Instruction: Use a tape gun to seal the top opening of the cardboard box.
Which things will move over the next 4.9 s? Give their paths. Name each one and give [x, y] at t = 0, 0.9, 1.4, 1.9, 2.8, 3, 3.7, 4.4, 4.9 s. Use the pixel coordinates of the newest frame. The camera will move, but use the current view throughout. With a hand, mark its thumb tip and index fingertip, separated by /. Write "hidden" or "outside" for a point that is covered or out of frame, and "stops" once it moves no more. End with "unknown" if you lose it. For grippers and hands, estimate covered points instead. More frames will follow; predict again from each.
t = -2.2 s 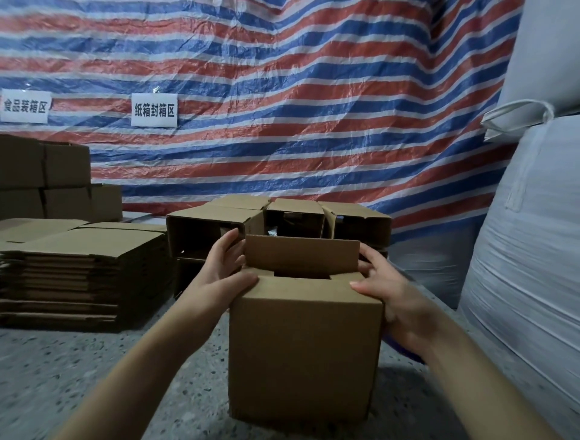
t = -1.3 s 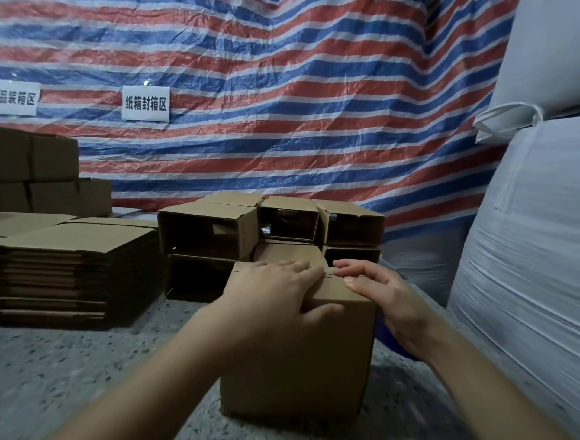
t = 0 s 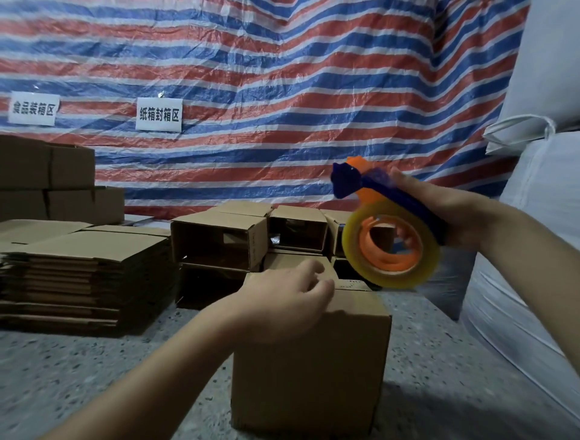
blue and orange tape gun: [388, 227] [348, 242] [357, 246] [366, 250] [352, 254] [352, 255] [347, 251] [371, 249] [415, 273]
left hand: [336, 273]/[331, 268] [276, 229]/[283, 236] unknown
right hand: [386, 175]/[375, 209] [326, 207]/[331, 231] unknown

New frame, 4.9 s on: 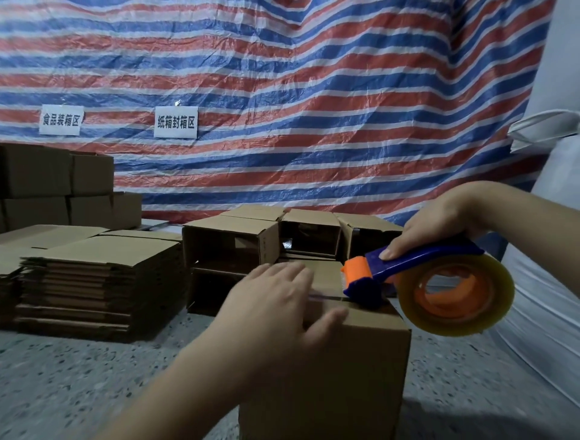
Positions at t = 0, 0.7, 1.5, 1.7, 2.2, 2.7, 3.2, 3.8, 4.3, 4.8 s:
brown cardboard box: [324, 367] [326, 364] [321, 366] [320, 366] [318, 361] [317, 363] [316, 365] [317, 365] [323, 356] [339, 274]
blue and orange tape gun: [437, 285] [473, 296] [506, 303] [527, 325] [437, 358] [413, 347] stops
left hand: [348, 310]/[324, 263] [369, 339]/[335, 292] [414, 345]/[394, 282] [416, 345]/[395, 282] [415, 344]/[399, 287] [412, 345]/[396, 291] [414, 346]/[391, 286] [407, 339]/[391, 264] [278, 294]/[251, 248] [283, 270]/[279, 255]
right hand: [387, 264]/[405, 272] [421, 269]/[443, 285] [443, 285]/[477, 291] [472, 334]/[500, 314] [400, 348]/[430, 353] [399, 285]/[393, 336] [386, 298]/[363, 317] [398, 317]/[370, 300] [375, 383]/[378, 308] [401, 248]/[383, 265]

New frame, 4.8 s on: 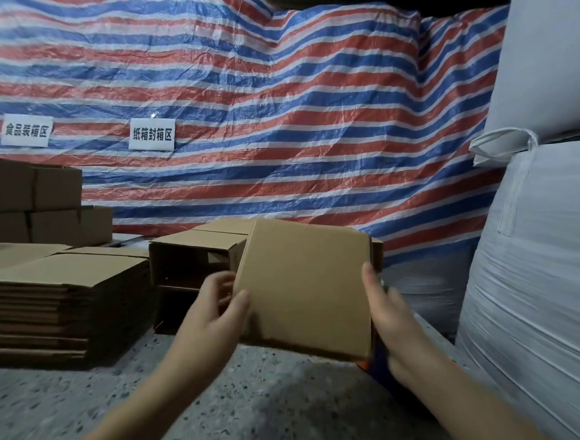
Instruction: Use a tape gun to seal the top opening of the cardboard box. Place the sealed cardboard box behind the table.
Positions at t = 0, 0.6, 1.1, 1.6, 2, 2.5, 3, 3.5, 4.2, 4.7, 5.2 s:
brown cardboard box: [304, 290] [291, 256] [287, 269] [286, 268] stops
brown cardboard box: [69, 267] [69, 267] [69, 267] [69, 267] [69, 267] [69, 267] [68, 269] [59, 242] [137, 160] [251, 248] [275, 311]
left hand: [246, 289]/[242, 273] [252, 230]/[251, 236] [262, 240]/[261, 247] [250, 228]/[249, 234] [190, 203]/[186, 216] [123, 267]/[104, 248] [116, 292]/[106, 284] [67, 221]/[60, 226] [47, 45]/[50, 69] [155, 137]/[164, 156] [189, 212]/[185, 228]
right hand: [363, 263]/[349, 279] [331, 230]/[322, 242] [323, 241]/[327, 256] [330, 230]/[328, 248] [324, 216]/[321, 233] [283, 226]/[283, 245] [229, 238]/[230, 253] [222, 229]/[222, 246] [256, 89]/[260, 110] [313, 156]/[301, 174] [344, 222]/[334, 247]

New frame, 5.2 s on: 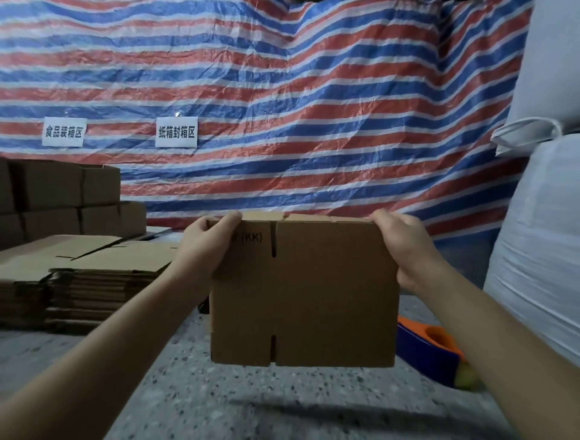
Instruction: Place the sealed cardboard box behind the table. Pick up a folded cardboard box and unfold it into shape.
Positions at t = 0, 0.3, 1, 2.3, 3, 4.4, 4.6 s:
brown cardboard box: [304, 293] [306, 329] [305, 326] [328, 331] [327, 337] stops
left hand: [240, 207]/[236, 220] [249, 247]/[249, 263] [253, 245]/[250, 258] [273, 253]/[295, 270] [279, 266]/[296, 279] [251, 262]/[285, 287] [274, 280]/[285, 283]
right hand: [370, 214]/[361, 236] [369, 255]/[366, 267] [371, 256]/[364, 274] [398, 250]/[359, 263] [392, 276]/[355, 294] [373, 288]/[367, 309] [373, 288]/[366, 309]

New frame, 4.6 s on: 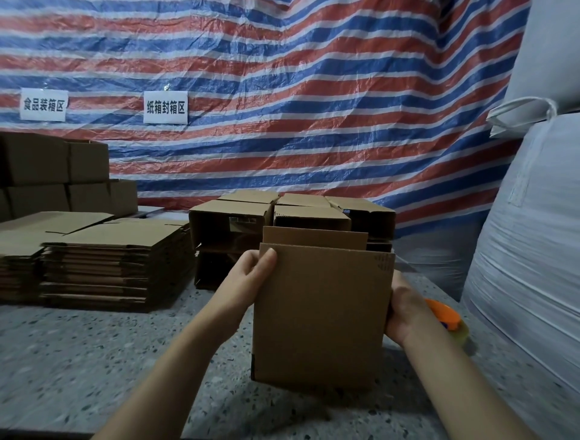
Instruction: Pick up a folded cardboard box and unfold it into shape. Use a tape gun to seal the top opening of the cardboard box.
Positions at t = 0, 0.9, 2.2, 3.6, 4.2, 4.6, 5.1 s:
blue and orange tape gun: [439, 321] [439, 321] [425, 322] [345, 212] [344, 215] [346, 217] [365, 223]
brown cardboard box: [322, 310] [317, 316] stops
left hand: [272, 249]/[282, 256] [282, 260]/[262, 215] [348, 279]/[342, 252] [270, 196]/[298, 221] [283, 221]/[293, 226] [294, 218]/[296, 227] [271, 227]/[274, 226]
right hand: [369, 260]/[362, 279] [357, 269]/[362, 233] [388, 305]/[415, 305] [340, 182]/[344, 209] [323, 192]/[339, 210] [328, 192]/[342, 212] [340, 202]/[355, 216]

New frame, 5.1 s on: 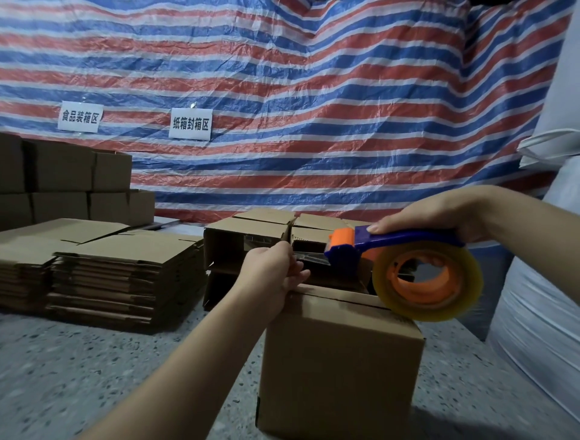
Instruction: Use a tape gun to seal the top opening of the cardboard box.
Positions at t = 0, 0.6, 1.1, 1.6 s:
blue and orange tape gun: [412, 269] [396, 269] [383, 266] [381, 268]
left hand: [291, 254]/[294, 254] [284, 267]/[277, 286] [275, 285]/[276, 296] [277, 296]/[280, 307]
right hand: [371, 235]/[383, 249] [344, 248]/[368, 257] [330, 250]/[350, 255] [328, 251]/[347, 258]

